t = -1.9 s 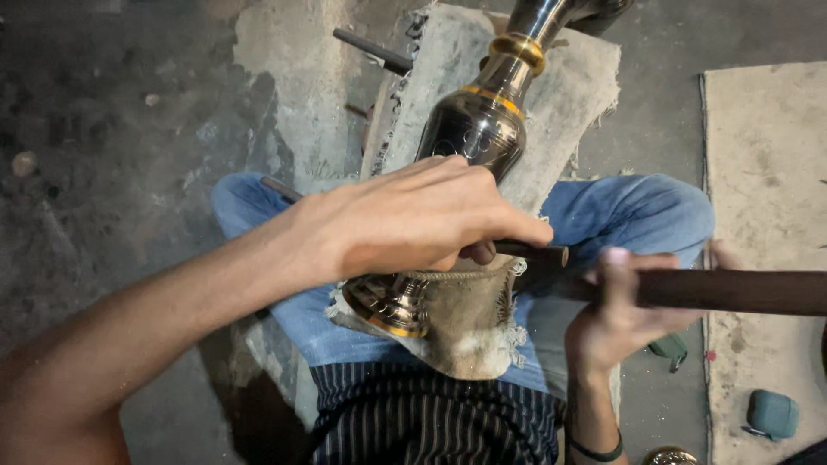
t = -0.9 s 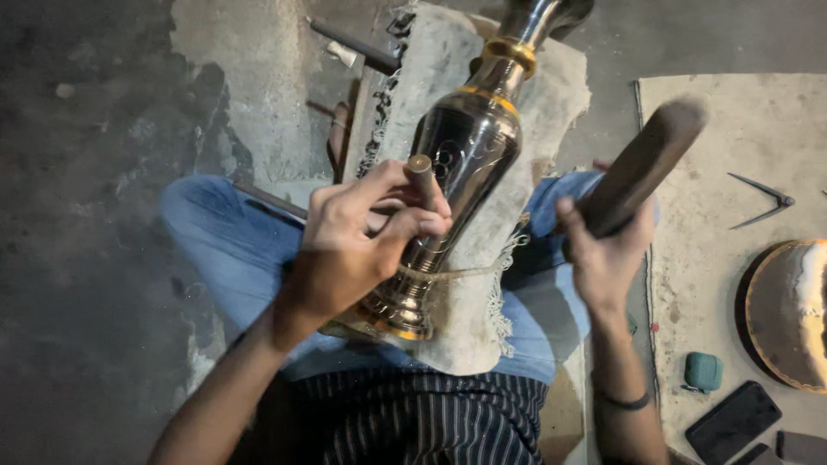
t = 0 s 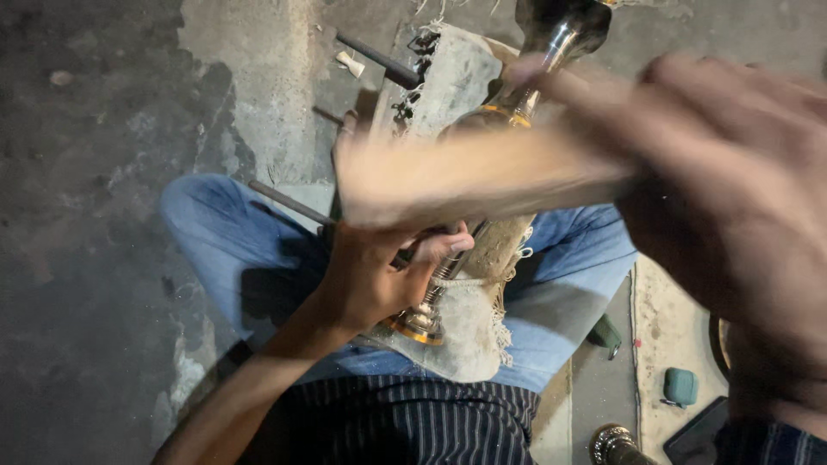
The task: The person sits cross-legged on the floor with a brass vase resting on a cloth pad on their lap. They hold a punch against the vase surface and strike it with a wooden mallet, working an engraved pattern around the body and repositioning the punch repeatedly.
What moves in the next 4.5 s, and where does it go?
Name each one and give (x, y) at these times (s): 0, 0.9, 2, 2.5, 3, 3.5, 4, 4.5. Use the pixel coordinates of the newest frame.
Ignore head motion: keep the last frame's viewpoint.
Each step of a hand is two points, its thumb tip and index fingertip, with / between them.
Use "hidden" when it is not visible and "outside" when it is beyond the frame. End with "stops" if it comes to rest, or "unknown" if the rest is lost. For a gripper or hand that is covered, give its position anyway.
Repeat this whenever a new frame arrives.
metal engraving punch: (494, 224) (560, 247) (540, 263) (553, 245) (544, 248) (526, 215) (494, 184) (461, 196)
wooden mallet stick: (530, 168) (657, 268) (622, 298) (653, 271) (723, 286) (680, 213) (690, 98) (536, 110)
left hand: (455, 240)/(458, 228) (518, 253)/(606, 233) (501, 252)/(553, 262) (512, 236)/(590, 227) (499, 229)/(579, 230) (499, 226)/(548, 200) (482, 203)/(499, 172) (457, 209)/(462, 198)
right hand: (604, 146)/(512, 44) (591, 274)/(640, 262) (598, 293)/(645, 275) (616, 260)/(650, 259) (629, 262)/(691, 258) (633, 225)/(705, 171) (623, 154)/(604, 117) (608, 107)/(545, 34)

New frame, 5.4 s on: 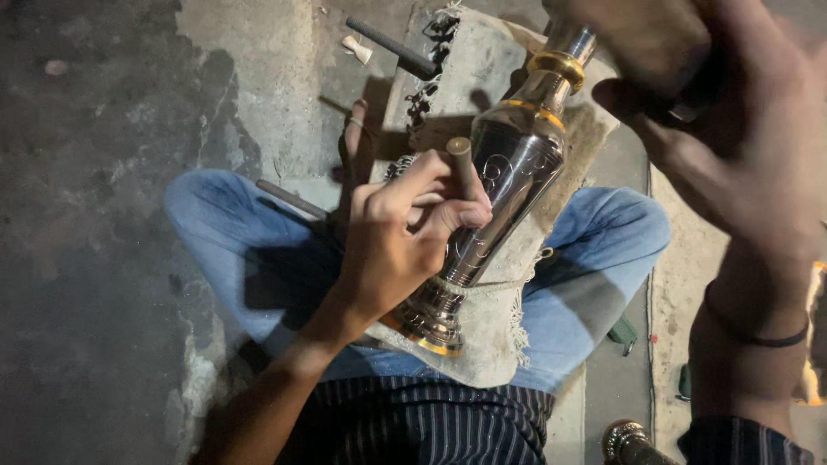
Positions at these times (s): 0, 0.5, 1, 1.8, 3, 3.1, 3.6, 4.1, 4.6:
metal engraving punch: (467, 174) (454, 177) (462, 187) (497, 177) (511, 199) (525, 209) (543, 225) (531, 219) (493, 179)
wooden mallet stick: (653, 45) (507, 110) (675, 39) (650, 78) (610, 243) (623, 251) (661, 222) (736, 210) (605, 109)
left hand: (474, 196)/(470, 196) (468, 203)/(465, 199) (478, 213)/(482, 210) (474, 197)/(488, 187) (492, 231)/(524, 189) (499, 230)/(544, 190) (507, 220)/(568, 205) (511, 234)/(555, 208) (471, 200)/(483, 187)
right hand: (630, 111)/(666, 18) (561, 109)/(517, 52) (595, 106)/(578, 49) (658, 150)/(583, 62) (562, 245)/(587, 233) (571, 251)/(598, 234) (662, 239)/(725, 231) (662, 213)/(714, 172) (590, 145)/(594, 62)

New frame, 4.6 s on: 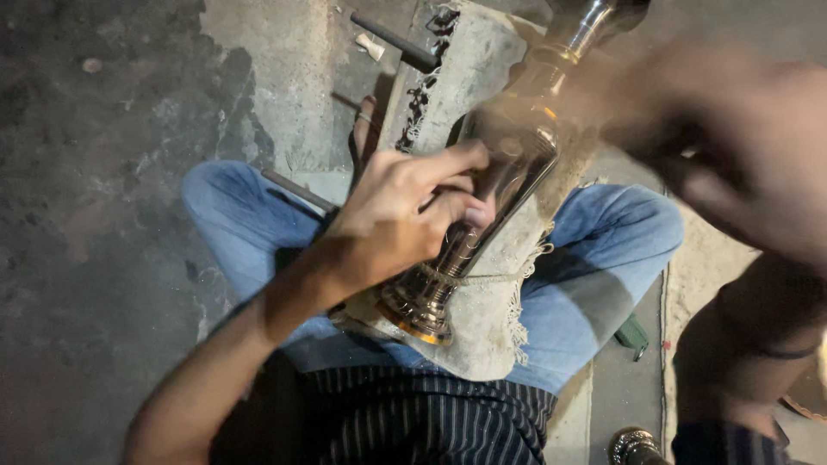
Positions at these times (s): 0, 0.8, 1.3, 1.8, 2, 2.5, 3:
metal engraving punch: (494, 174) (433, 198) (451, 190) (539, 220) (531, 219) (533, 245) (488, 175)
wooden mallet stick: (607, 103) (436, 53) (753, 118) (658, 218) (728, 258) (707, 283) (682, 300)
left hand: (471, 194)/(484, 183) (457, 220)/(445, 216) (471, 219)/(475, 202) (497, 232)/(565, 196) (504, 228)/(563, 198) (481, 232)/(568, 225) (480, 200)/(505, 181)
right hand: (593, 140)/(596, 56) (513, 108)/(453, 51) (651, 193)/(738, 112) (625, 243)/(661, 228) (718, 220)/(758, 210) (644, 255)/(715, 246) (611, 266)/(658, 261)

